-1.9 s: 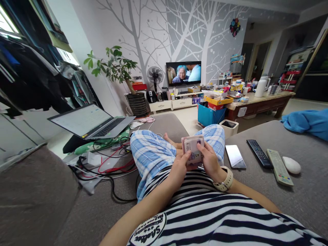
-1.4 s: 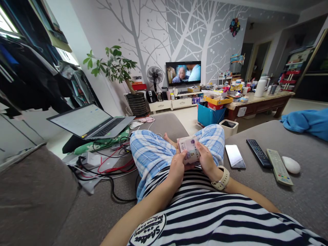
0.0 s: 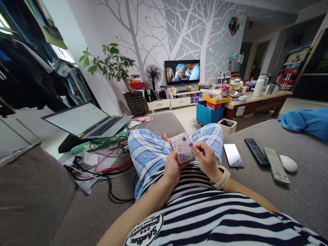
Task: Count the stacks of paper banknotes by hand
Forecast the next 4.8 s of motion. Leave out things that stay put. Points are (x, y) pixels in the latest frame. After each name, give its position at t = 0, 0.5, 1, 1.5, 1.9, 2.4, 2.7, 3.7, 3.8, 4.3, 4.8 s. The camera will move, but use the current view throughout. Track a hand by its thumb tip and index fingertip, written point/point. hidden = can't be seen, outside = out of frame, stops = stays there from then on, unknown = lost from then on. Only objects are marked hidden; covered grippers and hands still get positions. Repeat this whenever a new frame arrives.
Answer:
left hand: (179, 150)/(184, 147) (182, 150)/(185, 150) (183, 149)/(185, 150) (184, 151)/(184, 146) (185, 150)/(186, 146) (187, 150)/(187, 146) (183, 148)/(186, 146) (182, 149)/(185, 148) (182, 149)/(185, 148) (181, 148)/(184, 146) (185, 150)/(185, 145)

